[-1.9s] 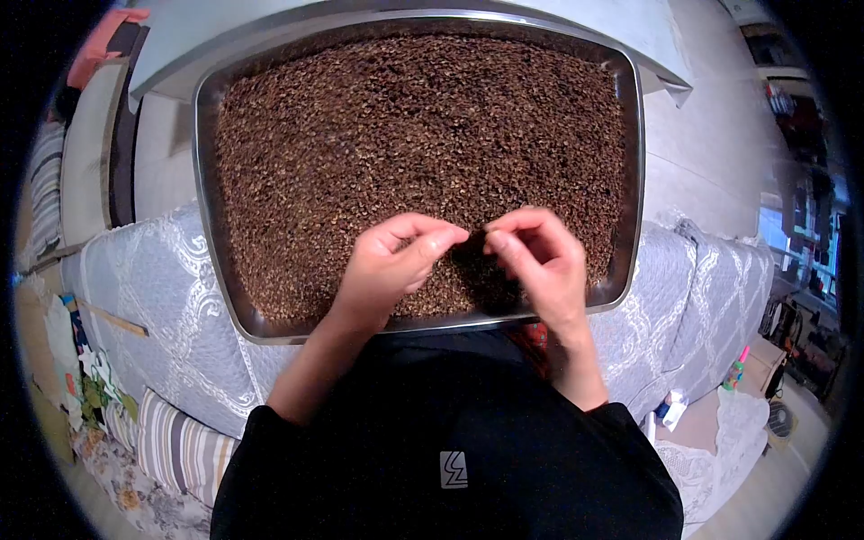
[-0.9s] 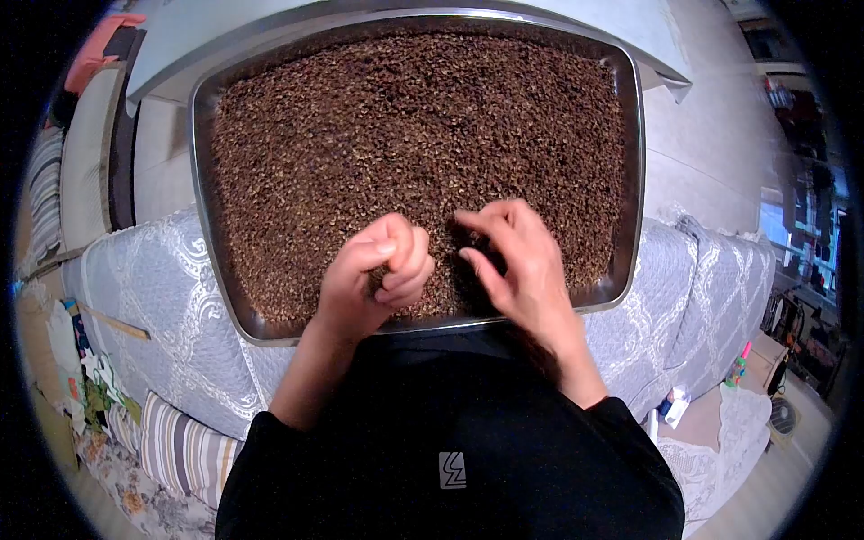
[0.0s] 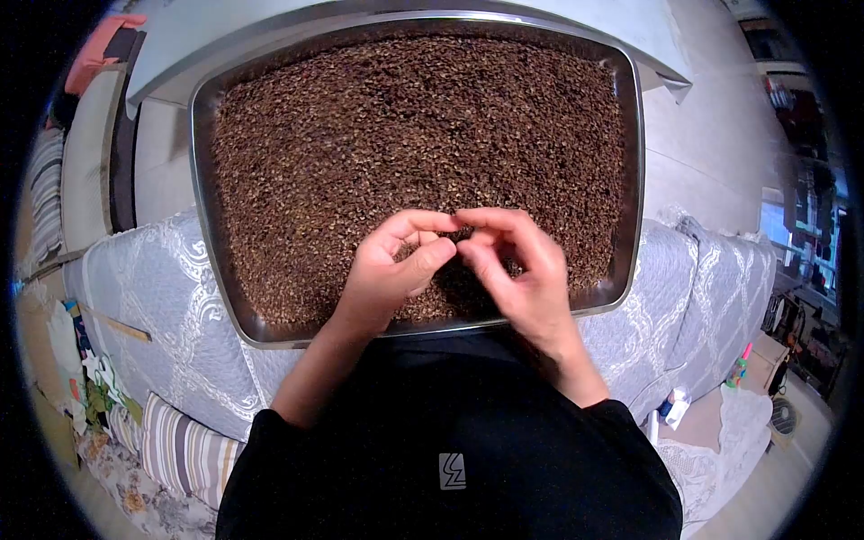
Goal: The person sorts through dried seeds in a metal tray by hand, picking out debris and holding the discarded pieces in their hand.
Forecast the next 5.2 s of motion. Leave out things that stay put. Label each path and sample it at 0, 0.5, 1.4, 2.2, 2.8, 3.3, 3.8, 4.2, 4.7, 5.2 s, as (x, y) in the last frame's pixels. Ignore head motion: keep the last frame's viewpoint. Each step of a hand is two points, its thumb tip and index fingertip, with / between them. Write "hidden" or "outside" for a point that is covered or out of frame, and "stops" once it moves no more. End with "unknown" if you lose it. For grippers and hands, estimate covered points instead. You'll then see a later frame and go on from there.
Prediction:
bunch of dried stems and debris: (406, 251) (392, 259) (410, 277) (405, 241) hidden hidden (403, 248) (394, 274) (420, 285) (408, 290)
left hand: (444, 242)/(451, 236) (393, 206)/(405, 232) (430, 229)/(464, 224) (445, 229)/(455, 217) (405, 205)/(417, 218) (427, 217)/(445, 216) (434, 235)/(440, 241) (406, 236)/(418, 248) (436, 237)/(451, 249) (430, 254)/(441, 260)
right hand: (465, 248)/(469, 216) (471, 249)/(464, 241) (502, 171)/(514, 166) (479, 223)/(471, 221) (478, 239)/(473, 233) (461, 248)/(463, 225) (449, 262)/(447, 255) (491, 243)/(491, 232) (461, 259)/(460, 241) (522, 177)/(526, 170)

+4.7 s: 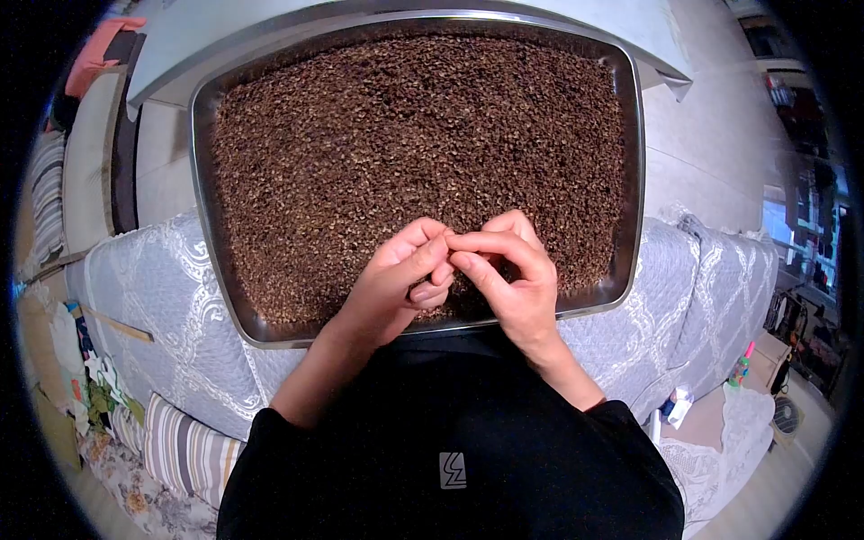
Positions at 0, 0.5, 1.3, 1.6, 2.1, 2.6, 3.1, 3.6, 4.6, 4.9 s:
bunch of dried stems and debris: (420, 283) (407, 289) (417, 250) (403, 254) (384, 256) (337, 261) (321, 259) (338, 253) (371, 243) (364, 237)
left hand: (435, 236)/(450, 248) (429, 253)/(440, 258) (461, 245)/(461, 217) (439, 231)/(440, 228) (381, 209)/(399, 218) (316, 189)/(329, 242) (316, 193)/(315, 234) (311, 205)/(336, 197) (404, 219)/(414, 207) (398, 217)/(404, 210)
right hand: (461, 258)/(459, 240) (522, 175)/(525, 168) (471, 235)/(461, 234) (455, 245)/(450, 242) (487, 144)/(500, 113) (509, 213)/(508, 198) (489, 228)/(493, 220) (442, 201)/(444, 195) (416, 213)/(424, 205) (419, 219)/(424, 213)

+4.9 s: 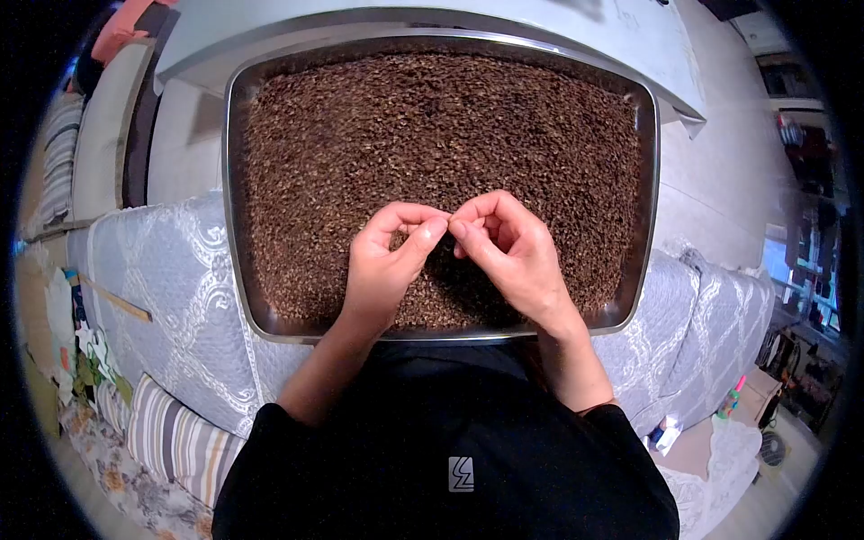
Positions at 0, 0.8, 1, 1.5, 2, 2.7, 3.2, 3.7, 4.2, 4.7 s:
bunch of dried stems and debris: (398, 240) (404, 265) (391, 261) (402, 249) (416, 243) hidden hidden (404, 296) (401, 266) (444, 242)
left hand: (434, 224)/(439, 219) (401, 208)/(413, 265) (389, 209)/(401, 263) (405, 203)/(418, 246) (460, 232)/(467, 215) (455, 236)/(457, 252) (467, 272)/(468, 283) (408, 269)/(422, 293) (400, 204)/(414, 251) (476, 227)/(494, 216)
right hand: (455, 228)/(459, 223) (440, 101)/(443, 79) (443, 162)/(439, 141) (549, 186)/(542, 164) (481, 231)/(478, 225) (460, 261)/(471, 242) (475, 279)/(479, 276) (516, 201)/(513, 188) (530, 197)/(527, 197) (480, 239)/(483, 223)

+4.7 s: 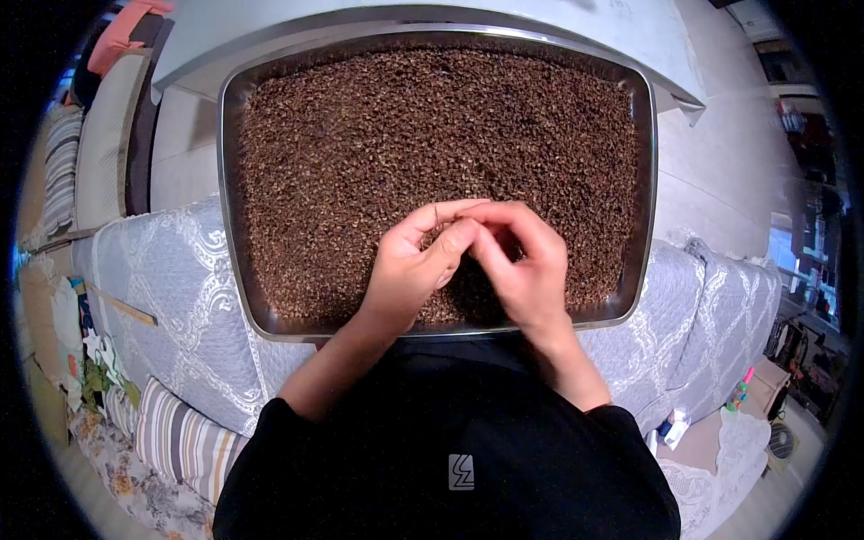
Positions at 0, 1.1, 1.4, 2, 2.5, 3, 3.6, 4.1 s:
bunch of dried stems and debris: (433, 236) (403, 252) (423, 232) (410, 237) (413, 240) (411, 240) (411, 249) (397, 264)
small dried seed sprig: hidden (523, 173) (478, 198) (453, 219) (472, 231) (462, 227) (468, 239) (437, 281)
left hand: (465, 220)/(484, 209) (406, 200)/(432, 226) (461, 217)/(469, 207) (450, 231)/(451, 229) (454, 240)/(462, 241) (452, 232)/(458, 228) (455, 248)/(458, 245) (431, 277)/(425, 285)
right hand: (470, 232)/(473, 216) (527, 180)/(511, 173) (487, 203)/(474, 194) (489, 215)/(485, 204) (488, 220)/(481, 228) (470, 238)/(470, 245) (484, 235)/(482, 243) (470, 266)/(475, 263)

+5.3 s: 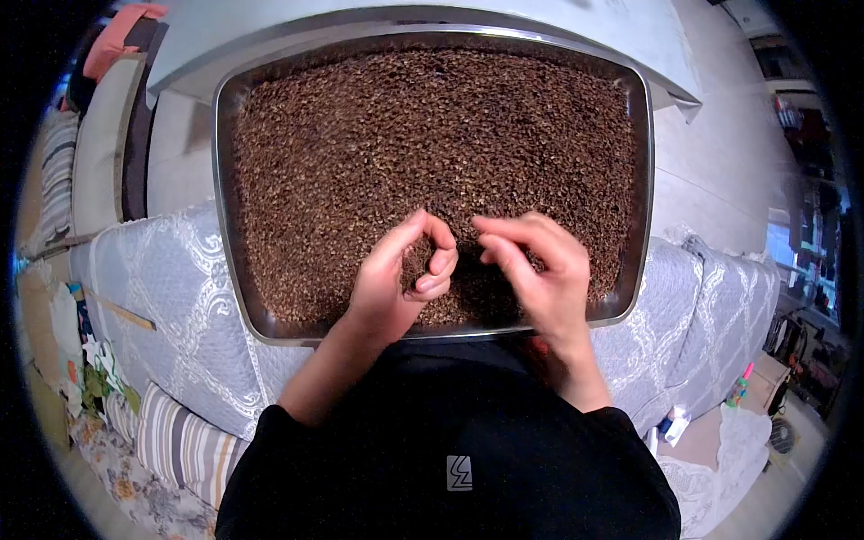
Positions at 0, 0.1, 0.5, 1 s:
bunch of dried stems and debris: (417, 263) (423, 269) (397, 263) (376, 264)
left hand: (414, 214)/(443, 239) (420, 221)/(450, 243) (405, 211)/(402, 235) (376, 200)/(375, 206)
right hand: (489, 243)/(483, 223) (457, 274)/(458, 247) (566, 224)/(568, 215) (565, 213)/(566, 210)

